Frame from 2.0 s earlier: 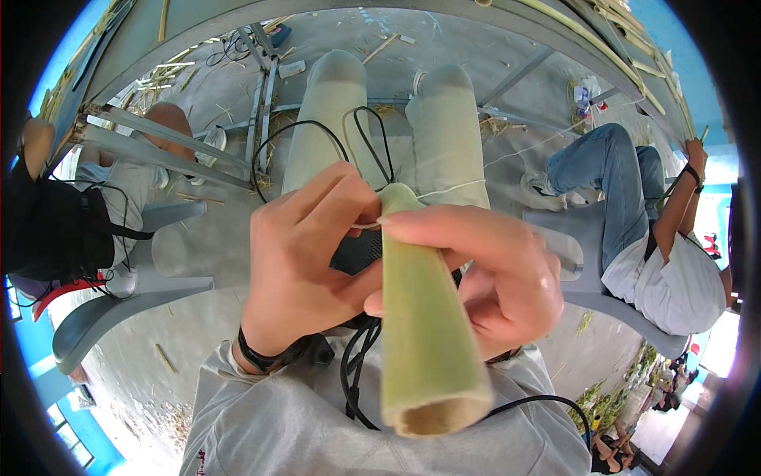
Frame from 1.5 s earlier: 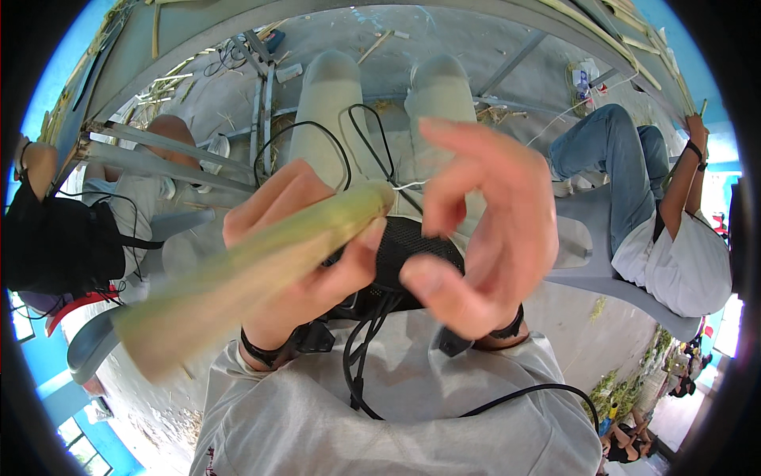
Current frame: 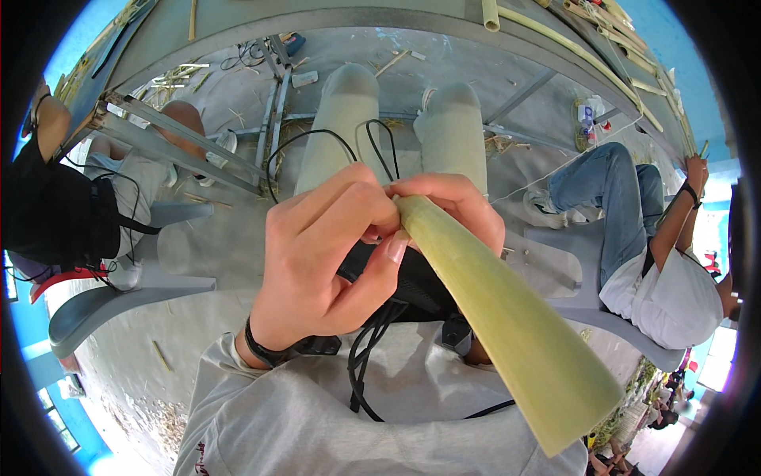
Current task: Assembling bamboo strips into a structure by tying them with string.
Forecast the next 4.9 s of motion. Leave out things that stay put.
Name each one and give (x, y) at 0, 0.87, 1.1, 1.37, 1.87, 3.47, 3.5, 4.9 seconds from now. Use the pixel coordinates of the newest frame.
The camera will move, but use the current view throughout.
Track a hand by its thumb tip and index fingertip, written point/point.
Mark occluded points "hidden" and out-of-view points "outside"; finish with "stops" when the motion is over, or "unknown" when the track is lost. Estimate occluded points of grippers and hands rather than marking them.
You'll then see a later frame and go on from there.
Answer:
short green bamboo tube with drilled hole: (499, 309) (502, 313) (508, 308) (503, 308) (512, 307) (284, 221) stops
long white string: (505, 196) (391, 241) (391, 242) (399, 236) (404, 233) (513, 189) (514, 189) (508, 191)
left hand: (390, 236)/(385, 229) (386, 242)/(381, 225) (382, 248)/(382, 229) (379, 246)/(383, 230) (391, 235)/(389, 225) (372, 229)/(396, 208) (372, 227)/(396, 208) (350, 226)/(366, 197)
right hand: (406, 231)/(399, 182) (405, 233)/(400, 186) (408, 234)/(401, 184) (408, 234)/(402, 185) (410, 237)/(403, 183) (394, 232)/(405, 175) stops

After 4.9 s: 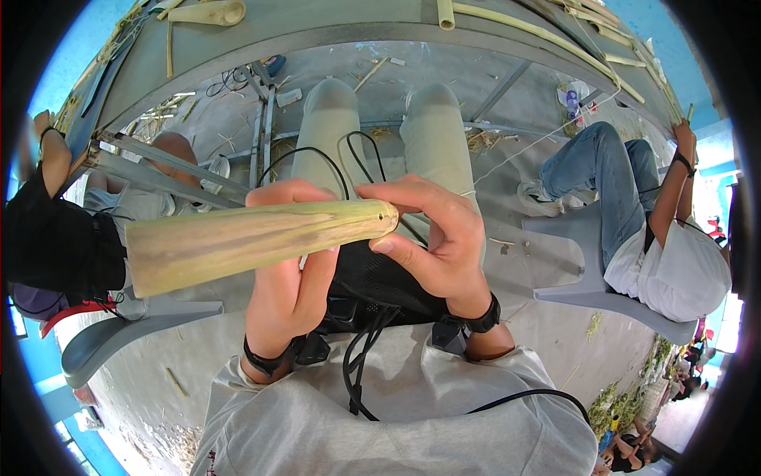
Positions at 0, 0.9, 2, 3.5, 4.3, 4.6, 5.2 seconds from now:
short green bamboo tube with drilled hole: (264, 240) (264, 240) (289, 303) (298, 259) (348, 194) (353, 174) (380, 183)
long white string: (476, 186) (475, 188) (477, 186) (437, 226) (394, 185) (385, 188) (363, 171)
left hand: (328, 238)/(339, 210) (361, 250)/(360, 212) (367, 246)/(356, 208) (357, 231)/(342, 201) (304, 277)/(313, 197) (354, 222)/(338, 172) (345, 198)/(343, 182)
right hand: (368, 243)/(366, 190) (367, 243)/(365, 195) (383, 229)/(396, 219) (582, 256)/(564, 224) (399, 195)/(399, 156) (352, 194)/(363, 163) (362, 184)/(389, 166)

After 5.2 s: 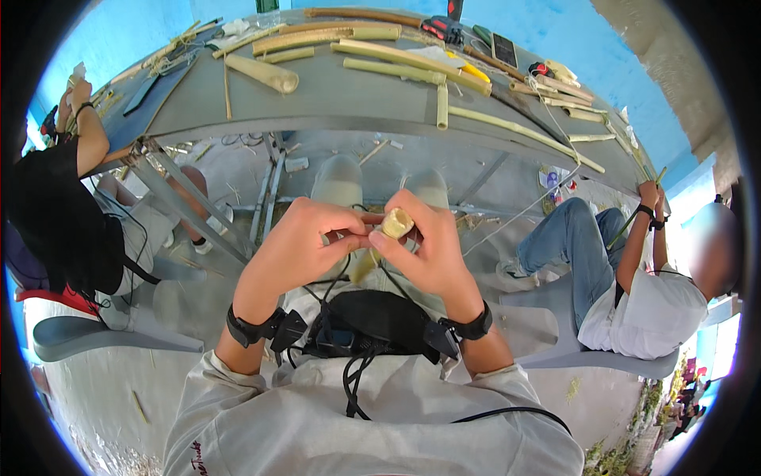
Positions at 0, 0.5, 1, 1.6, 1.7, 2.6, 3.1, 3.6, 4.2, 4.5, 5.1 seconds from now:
short green bamboo tube with drilled hole: (386, 236) (388, 232) (408, 241) (383, 246) (385, 245) (422, 217) (422, 217) (422, 217) (422, 217) (422, 217) hidden
long white string: (376, 226) (371, 228) (383, 226) (403, 206) (403, 214) (398, 180) (401, 273) (377, 248) (377, 221) (373, 232) (368, 219)
split bamboo half with holes: (411, 58) (411, 58) (411, 58) (411, 58) (411, 58) (402, 15) (353, 209) (343, 206) (359, 192) (359, 210) (354, 243)
thin green bamboo tube with tied string: (394, 70) (394, 70) (394, 70) (394, 70) (394, 70) (398, 53) (381, 222) (385, 201) (370, 222) (366, 209) (360, 185)
left hand: (359, 245)/(359, 234) (364, 241)/(364, 231) (355, 225)/(345, 231) (392, 172)/(376, 168) (418, 77)/(413, 73) (348, 11)/(340, 4) (343, 264)/(347, 233) (334, 222)/(353, 208) (344, 211)/(350, 188) (342, 218)/(355, 198) (358, 252)/(362, 221)
right hand: (375, 234)/(394, 224) (374, 234)/(392, 222) (409, 238)/(419, 225) (407, 231)/(404, 231) (414, 225)/(407, 229) (410, 194)/(395, 207) (400, 277)/(389, 278) (386, 259)/(388, 268) (384, 232)/(375, 250) (382, 241)/(380, 259) (371, 230)/(374, 228)

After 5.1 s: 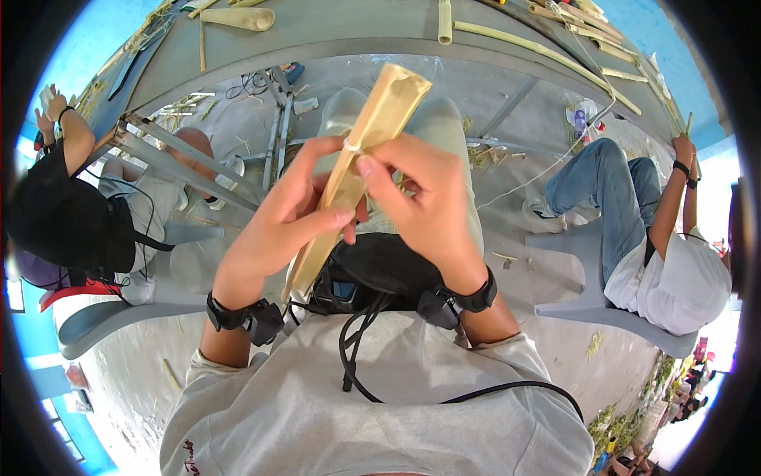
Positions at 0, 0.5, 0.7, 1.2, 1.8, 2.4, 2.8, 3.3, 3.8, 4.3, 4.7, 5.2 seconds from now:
long white string: (358, 154) (364, 156) (354, 160) (345, 158) (356, 160) (355, 160) (355, 153) (397, 165) (351, 154) (365, 157) (307, 140) (429, 156)
split bamboo half with holes: (345, 184) (357, 133) (361, 137) (359, 142) (346, 144) (350, 146) (363, 145) (371, 151) (378, 154) (349, 137) (365, 176) (407, 126)
thin green bamboo tube with tied string: (347, 114) (341, 92) (339, 107) hidden hidden hidden hidden hidden (367, 117) (365, 137) (363, 150) (416, 105)
left hand: (348, 195)/(355, 156) (318, 164)/(351, 163) (319, 164)/(353, 163) (318, 164)/(352, 166) (307, 162)/(347, 162) (310, 161)/(353, 163) (324, 166)/(361, 168) (347, 181)/(363, 169) (346, 160)/(352, 153) (314, 117)/(314, 120) (239, 88)/(247, 93) (408, 145)/(398, 152)
right hand: (363, 167)/(367, 165) (368, 170)/(375, 190) (361, 175)/(372, 192) (357, 174)/(369, 180) (360, 166)/(378, 153) (371, 162)/(379, 155) (363, 155)/(377, 148) (365, 155)/(380, 147) (368, 159)/(381, 149) (364, 172)/(384, 156) (410, 163)/(411, 180) (426, 123)/(423, 131)

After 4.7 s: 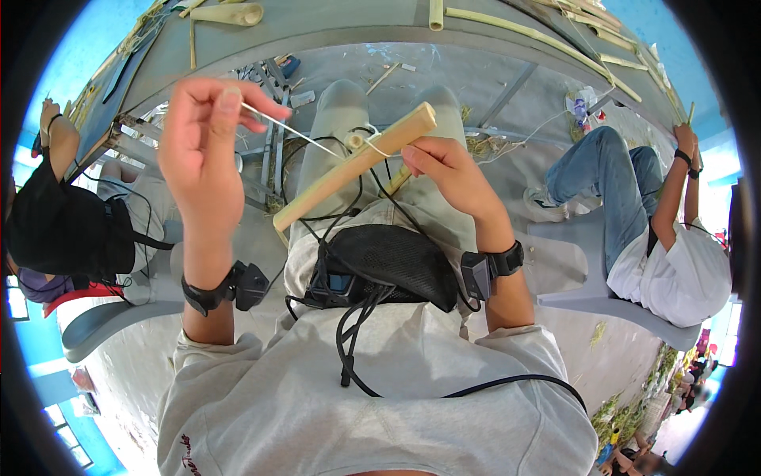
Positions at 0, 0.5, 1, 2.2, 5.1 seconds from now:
short green bamboo tube with drilled hole: (397, 181) (397, 181) (397, 181) hidden (485, 157)
long white string: (297, 132) (426, 145) (423, 149) (390, 95) (391, 130)
split bamboo half with holes: (354, 165) (403, 116) (395, 127) (394, 129) (412, 143)
thin green bamboo tube with tied string: (356, 140) (409, 92) (416, 114) stops
left hand: (224, 82)/(234, 87) (404, 134)/(394, 142) (366, 116)/(357, 130) (384, 71)/(386, 81) (110, 150)/(127, 122)
right hand: (405, 152)/(407, 170) (422, 112)/(419, 120) (447, 166)/(453, 160) (446, 157)/(438, 153) (692, 128)/(675, 125)

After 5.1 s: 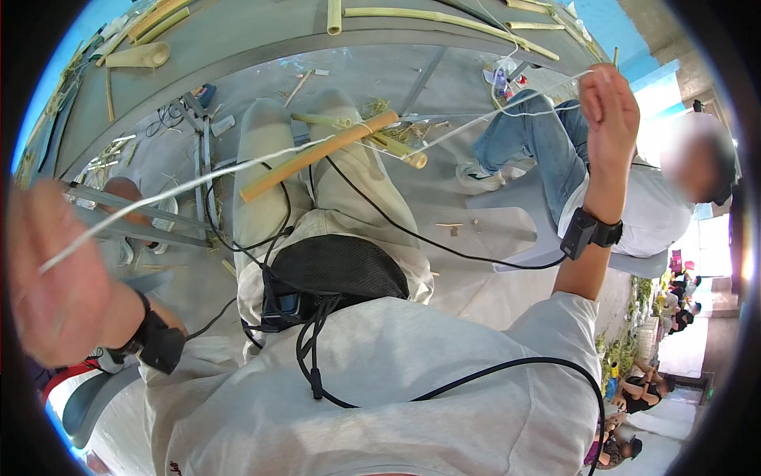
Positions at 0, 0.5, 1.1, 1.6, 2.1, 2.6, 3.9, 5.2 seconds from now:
short green bamboo tube with drilled hole: (396, 149) (440, 180) (434, 171) (360, 158) (351, 186) (336, 187) (443, 176) (377, 163)
long white string: (285, 151) (511, 135) (535, 119) (460, 107) (366, 151) (368, 159) (404, 161) (403, 152)
split bamboo half with holes: (321, 152) hidden hidden (395, 120) (395, 120) (395, 120) (395, 120) hidden
left hand: (51, 232)/(59, 202) (435, 170)/(421, 164) (467, 159)/(455, 165) (393, 128)/(379, 143) (348, 140)/(336, 160) (302, 140)/(290, 164) (237, 96)/(227, 94) (383, 123)/(368, 119)

